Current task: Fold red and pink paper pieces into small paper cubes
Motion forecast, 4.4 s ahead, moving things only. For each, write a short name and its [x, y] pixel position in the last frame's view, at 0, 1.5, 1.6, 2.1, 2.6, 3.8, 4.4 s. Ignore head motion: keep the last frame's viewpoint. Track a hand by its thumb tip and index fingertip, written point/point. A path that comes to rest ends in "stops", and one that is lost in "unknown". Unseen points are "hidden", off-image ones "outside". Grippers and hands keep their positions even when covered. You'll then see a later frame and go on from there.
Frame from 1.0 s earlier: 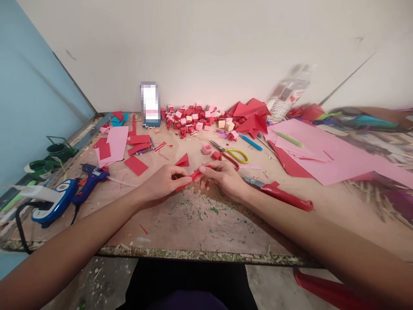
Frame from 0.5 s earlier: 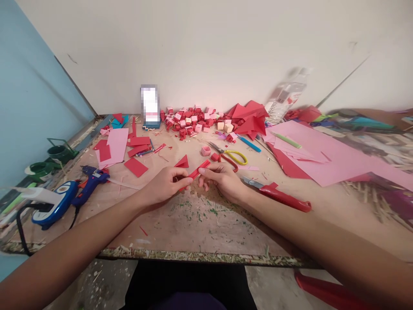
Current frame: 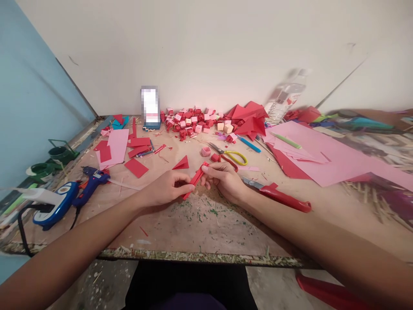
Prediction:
folded red paper strip: [196, 179] [198, 168] [198, 169] [198, 171] [199, 167] [191, 182] [192, 183]
left hand: [196, 188]/[187, 195] [194, 188]/[189, 194] [194, 188]/[190, 194] [193, 188]/[188, 199] [197, 188]/[190, 198] [179, 157]/[178, 165] [188, 168]/[185, 179]
right hand: [200, 167]/[201, 179] [192, 177]/[196, 185] [193, 176]/[196, 185] [194, 175]/[196, 184] [194, 174]/[197, 184] [190, 185]/[196, 193] [191, 182]/[190, 187]

